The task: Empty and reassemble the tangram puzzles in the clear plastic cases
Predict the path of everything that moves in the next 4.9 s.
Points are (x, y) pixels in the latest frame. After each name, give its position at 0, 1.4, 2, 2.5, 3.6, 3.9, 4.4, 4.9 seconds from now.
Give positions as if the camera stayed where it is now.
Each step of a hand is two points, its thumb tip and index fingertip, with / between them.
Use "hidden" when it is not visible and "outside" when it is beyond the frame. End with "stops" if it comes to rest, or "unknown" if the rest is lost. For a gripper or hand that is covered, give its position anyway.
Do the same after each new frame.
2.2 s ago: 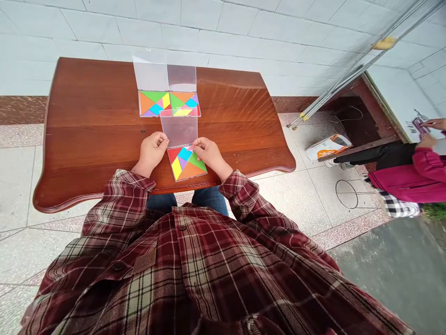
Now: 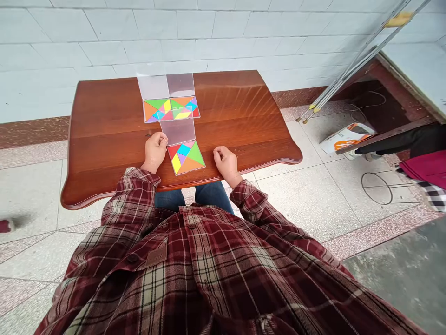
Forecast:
clear plastic tangram case: (182, 143) (121, 106) (129, 107) stops
clear plastic tangram case: (183, 97) (183, 97) (183, 97) (183, 97) (196, 107) (186, 135) (184, 142) (183, 144)
small pink triangle piece: (189, 143) (129, 109) (136, 109) stops
blue square piece: (191, 106) (191, 106) (191, 106) (191, 106) (204, 122) (197, 150) (194, 155) (194, 155)
small purple triangle piece: (194, 100) (194, 100) (194, 100) (194, 100) (208, 116) (200, 143) (197, 147) (197, 147)
small pink triangle piece: (185, 110) (185, 110) (185, 110) (185, 110) (197, 125) (191, 155) (190, 161) (189, 163)
yellow parallelogram piece: (182, 115) (182, 115) (182, 115) (182, 115) (194, 133) (188, 164) (188, 171) (188, 173)
red triangle piece: (196, 114) (196, 114) (196, 114) (196, 114) (208, 131) (203, 160) (202, 163) (201, 166)
large orange triangle piece: (183, 100) (183, 100) (183, 100) (183, 100) (196, 115) (187, 143) (186, 150) (185, 151)
large green triangle piece: (175, 106) (175, 106) (175, 106) (175, 106) (188, 121) (180, 153) (179, 161) (179, 163)
left hand: (166, 141)/(166, 142) (103, 106)/(105, 106) (114, 105)/(116, 106) (107, 113)/(105, 107) (166, 153)/(169, 153) (170, 142)/(168, 136) stops
right hand: (217, 152)/(214, 154) (219, 164)/(216, 167) (223, 166)/(221, 167) (218, 150)/(218, 155) (207, 108)/(206, 106) (197, 132)/(197, 131) (196, 161)/(196, 153) (195, 163)/(197, 154)

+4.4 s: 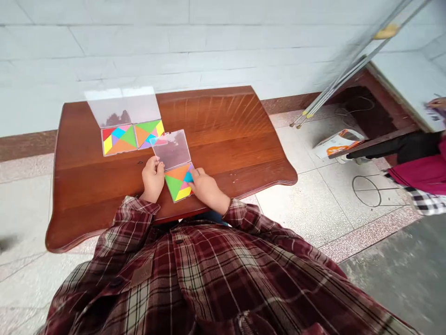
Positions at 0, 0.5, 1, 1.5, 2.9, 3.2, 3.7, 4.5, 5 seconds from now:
blue square piece: (188, 178) (188, 178) (188, 179) (210, 163) stops
small purple triangle piece: (191, 169) (191, 169) (191, 170) (193, 171) (213, 169) stops
small pink triangle piece: (184, 185) (183, 185) (183, 185) (185, 186) (185, 186) (186, 188) (199, 172) (210, 169) (210, 169)
yellow parallelogram piece: (183, 194) (182, 194) (182, 193) (183, 194) (183, 194) (182, 196) (183, 194) (180, 195) (211, 165)
right hand: (190, 182)/(190, 173) (190, 184)/(191, 173) (192, 180)/(193, 179) (208, 166)/(208, 161) (187, 193)/(185, 179) (187, 192)/(188, 185) (202, 174)/(200, 176) (186, 199)/(182, 188) (213, 167)/(212, 167)

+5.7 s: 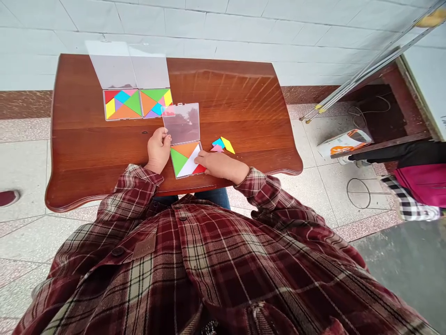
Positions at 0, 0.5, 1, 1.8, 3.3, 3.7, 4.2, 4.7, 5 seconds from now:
red triangle piece: (199, 168) (203, 155) (228, 144) stops
large orange triangle piece: (185, 149) (186, 150) (185, 149) (183, 150) (237, 138) stops
large green triangle piece: (178, 161) (177, 160) (178, 160) (175, 160) (176, 161) (173, 160) (193, 155) (192, 162) (194, 159)
right hand: (207, 171)/(197, 165) (206, 157)/(209, 155) (228, 142)/(228, 142) (188, 157)/(184, 149) (198, 154)/(197, 145) (181, 169)/(184, 157) (197, 155)/(202, 156) (197, 164)/(196, 160) (197, 162)/(198, 159)

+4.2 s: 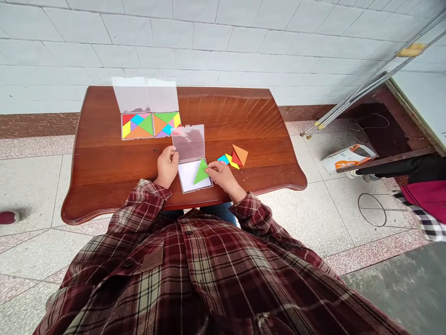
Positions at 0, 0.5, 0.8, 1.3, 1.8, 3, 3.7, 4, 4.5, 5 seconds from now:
large orange triangle piece: (241, 154) (241, 154) (241, 154) (241, 154) (241, 154) (241, 150) (201, 168) (193, 169) stops
large green triangle piece: (202, 172) (202, 178) (204, 175) (258, 145) (249, 148) (251, 145) stops
right hand: (203, 170)/(207, 171) (203, 179)/(202, 175) (204, 177)/(204, 174) (255, 149)/(255, 148) (246, 155)/(248, 153) (239, 150)/(243, 150) (202, 171)/(207, 162) (195, 178)/(197, 166) (198, 178)/(196, 166) (196, 181)/(190, 174)

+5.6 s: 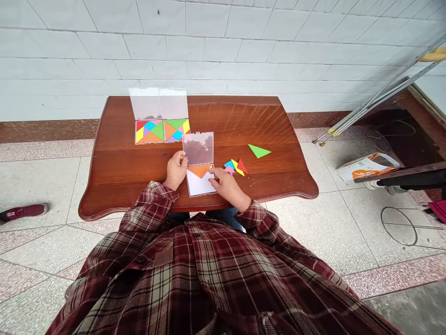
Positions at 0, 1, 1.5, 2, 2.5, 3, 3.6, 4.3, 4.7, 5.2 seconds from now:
large green triangle piece: (259, 152) (256, 150) (254, 147) (261, 147) (220, 171) (208, 181) (199, 181) (194, 182) stops
right hand: (210, 180)/(205, 173) (255, 156)/(260, 149) (257, 153)/(260, 150) (266, 141)/(266, 142) (221, 166)/(221, 165) (210, 181)/(211, 175) (201, 179)/(204, 175) (197, 179)/(200, 176) (197, 180)/(197, 179) (198, 181)/(194, 180)

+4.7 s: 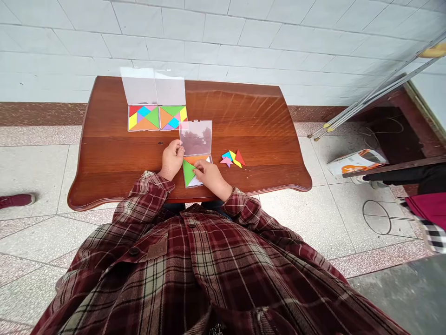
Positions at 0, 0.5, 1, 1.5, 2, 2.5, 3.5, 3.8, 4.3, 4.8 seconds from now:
red triangle piece: (240, 157) (240, 157) (240, 157) (240, 157) (240, 154) (240, 152) (210, 174) (210, 173) (207, 175) (207, 177)
right hand: (194, 171)/(194, 170) (195, 172)/(190, 171) (201, 176)/(195, 173) (194, 175)/(191, 172) (233, 159)/(230, 157) (235, 157)/(239, 154) (212, 169)/(217, 172) (212, 168)/(216, 172) (211, 176)/(213, 179) (210, 172)/(204, 174)

